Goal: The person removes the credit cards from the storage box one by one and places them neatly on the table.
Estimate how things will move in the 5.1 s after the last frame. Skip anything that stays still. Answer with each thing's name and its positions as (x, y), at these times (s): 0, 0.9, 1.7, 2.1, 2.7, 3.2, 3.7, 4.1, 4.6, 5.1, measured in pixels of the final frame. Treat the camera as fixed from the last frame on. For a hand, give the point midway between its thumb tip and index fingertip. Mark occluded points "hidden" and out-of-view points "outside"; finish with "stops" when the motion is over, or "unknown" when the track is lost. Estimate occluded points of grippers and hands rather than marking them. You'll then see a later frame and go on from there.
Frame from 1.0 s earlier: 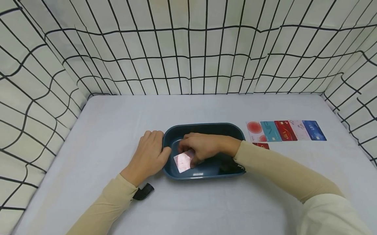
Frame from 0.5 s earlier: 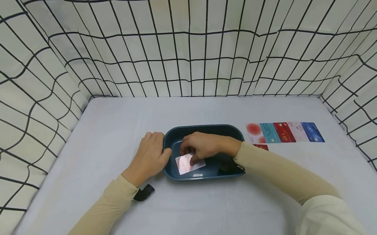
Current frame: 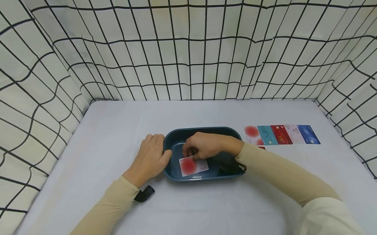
pink-white card with red circles: (194, 165) (196, 165) (205, 149) (213, 144) (234, 137) (250, 133) (256, 136) (261, 139) (264, 143) (270, 144)
right hand: (182, 158) (187, 156) (199, 143) (209, 138) (232, 130) (248, 127) (254, 130) (259, 134) (262, 138) (267, 140)

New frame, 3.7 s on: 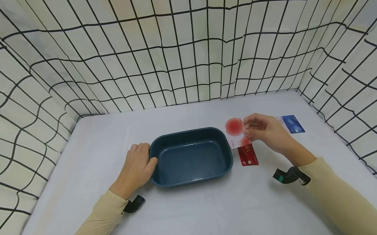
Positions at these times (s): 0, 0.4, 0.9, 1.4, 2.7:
pink-white card with red circles: (237, 133) (243, 135) (247, 139) (253, 139) hidden
right hand: (235, 127) (240, 130) (244, 134) (251, 136) unknown

